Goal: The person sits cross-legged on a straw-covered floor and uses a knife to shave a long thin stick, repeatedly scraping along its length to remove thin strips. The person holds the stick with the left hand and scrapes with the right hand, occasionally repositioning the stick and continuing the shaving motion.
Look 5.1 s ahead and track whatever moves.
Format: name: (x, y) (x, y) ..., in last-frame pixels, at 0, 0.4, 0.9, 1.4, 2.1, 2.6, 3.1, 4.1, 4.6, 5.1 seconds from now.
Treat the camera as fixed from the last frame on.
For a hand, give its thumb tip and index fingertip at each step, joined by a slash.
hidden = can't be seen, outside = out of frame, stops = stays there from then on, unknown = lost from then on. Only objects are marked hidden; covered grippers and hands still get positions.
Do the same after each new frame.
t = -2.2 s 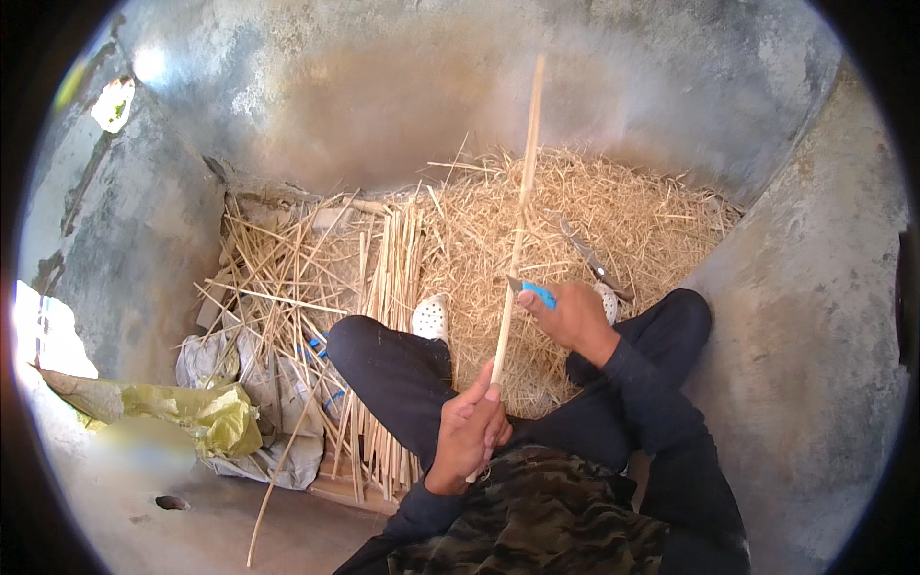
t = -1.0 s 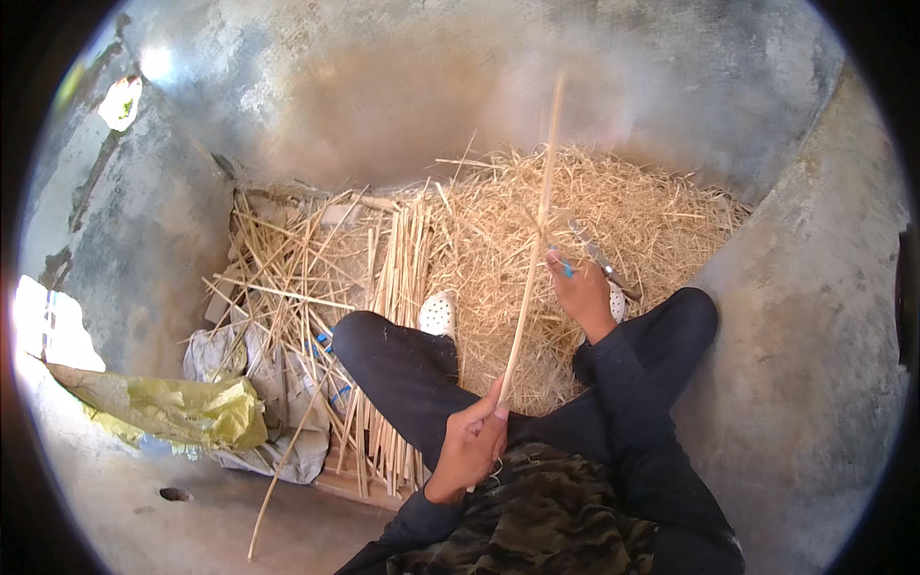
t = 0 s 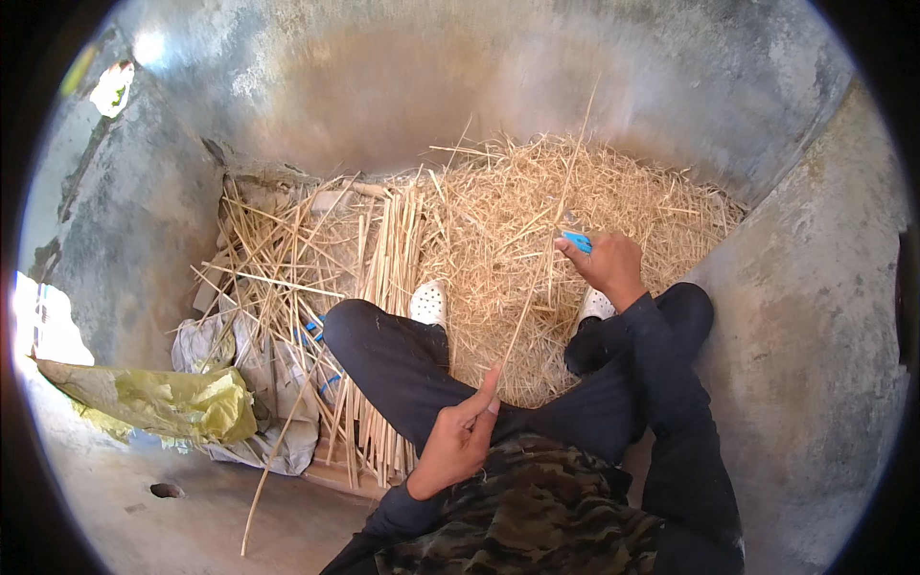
long thin bamboo strip: (548, 250) (518, 245) (519, 235) (541, 249) (522, 247) (499, 239) (496, 238) (535, 263) (465, 224) (419, 121)
blue utility knife: (582, 244) (538, 323) (536, 312) (575, 245) (552, 285) (531, 253) (528, 300) (570, 253) (552, 319) (538, 366)
left hand: (496, 401)/(496, 365) (487, 377)/(490, 347) (489, 389)/(487, 353) (496, 404)/(496, 368) (492, 392)/(492, 355) (494, 387)/(488, 351) (468, 379)/(466, 349) (487, 393)/(491, 359) (296, 306)/(395, 290) outside
right hand: (553, 247)/(584, 257) (514, 332)/(555, 326) (505, 329)/(551, 325) (543, 253)/(579, 271) (522, 297)/(560, 306) (508, 246)/(545, 273) (497, 289)/(533, 321) (545, 252)/(578, 269) (535, 302)/(559, 327) (554, 295)/(561, 298)

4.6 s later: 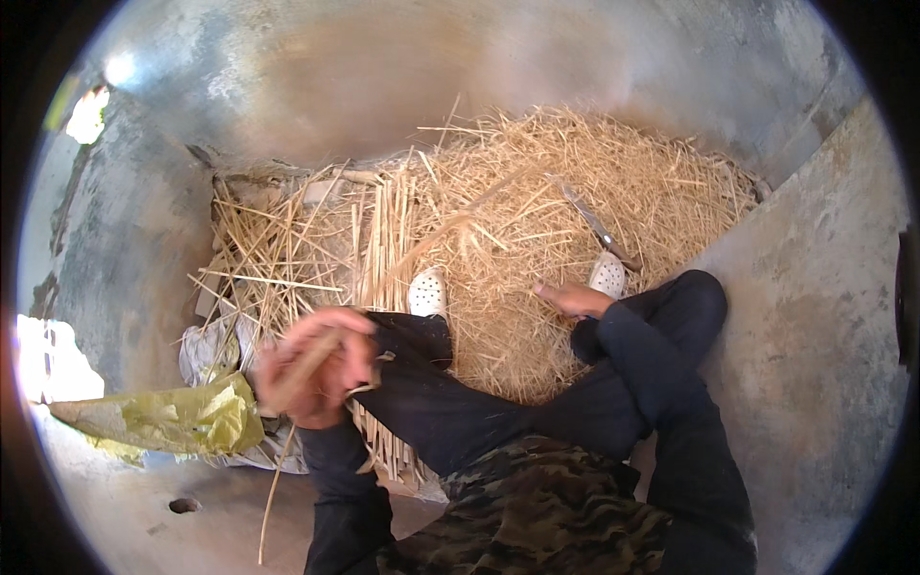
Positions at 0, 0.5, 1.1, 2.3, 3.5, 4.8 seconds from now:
long thin bamboo strip: (438, 233) (381, 116) (437, 85) (436, 84) (480, 170) (464, 125)
blue utility knife: (555, 307) (542, 357) stops
machete with wooden handle: (594, 226) (594, 226) (591, 205) (585, 216) (499, 277) (516, 89)
left hand: (263, 348)/(369, 313) (147, 37)/(161, 18) outside outside outside outside
right hand: (537, 291)/(564, 314) (558, 277)/(566, 279) (608, 251)/(619, 253) (615, 265)/(623, 258) (515, 320)/(520, 309) (538, 299)/(541, 283)

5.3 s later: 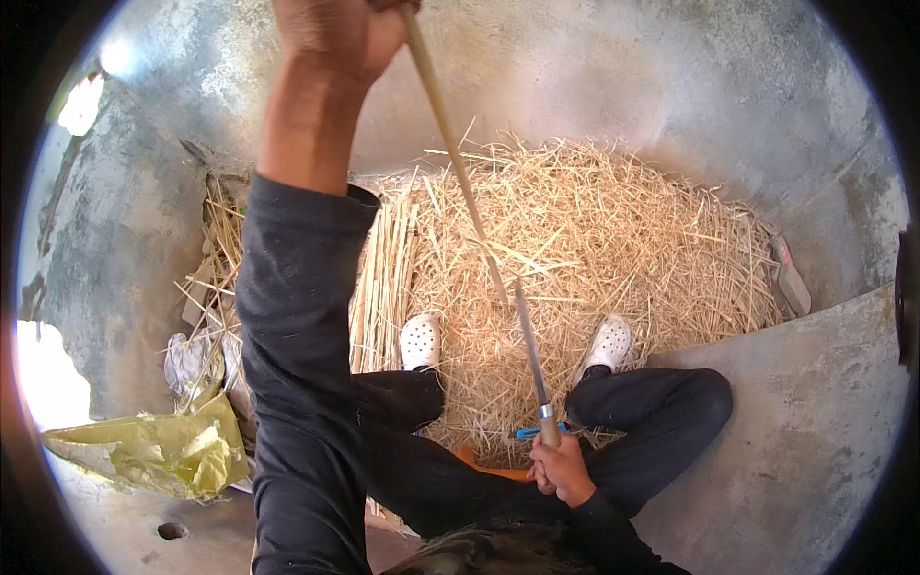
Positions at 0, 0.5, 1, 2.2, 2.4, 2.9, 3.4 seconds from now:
long thin bamboo strip: (476, 216) (499, 222) (500, 220) (504, 219) (505, 216) (510, 227) (514, 227)
machete with wooden handle: (536, 371) (514, 303) (540, 335) (545, 367) (567, 298) (503, 296) (542, 292)
left hand: outside outside/(421, 34) outside/(456, 33) outside/(447, 35) outside/(456, 31) outside/(463, 43) outside/(483, 35)
right hand: (534, 449)/(537, 446) (514, 396)/(526, 397) (524, 379)/(533, 379) (537, 438)/(540, 434) (533, 418)/(538, 413) (503, 397)/(511, 396) (532, 408)/(534, 399)

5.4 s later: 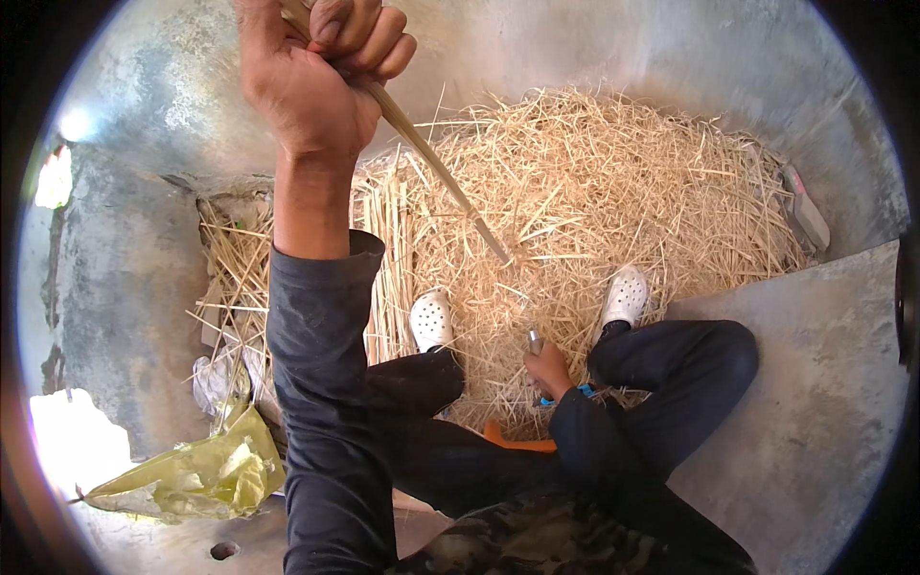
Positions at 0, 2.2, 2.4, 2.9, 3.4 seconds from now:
long thin bamboo strip: (457, 194) (392, 213) (362, 222) (364, 177) (386, 224)
machete with wooden handle: (529, 319) (537, 340) (553, 375) (570, 357) (612, 298)
right hand: (525, 354)/(533, 356) (535, 376)/(540, 382) (550, 412)/(553, 417) (583, 435)/(590, 434) (590, 424)/(599, 412)

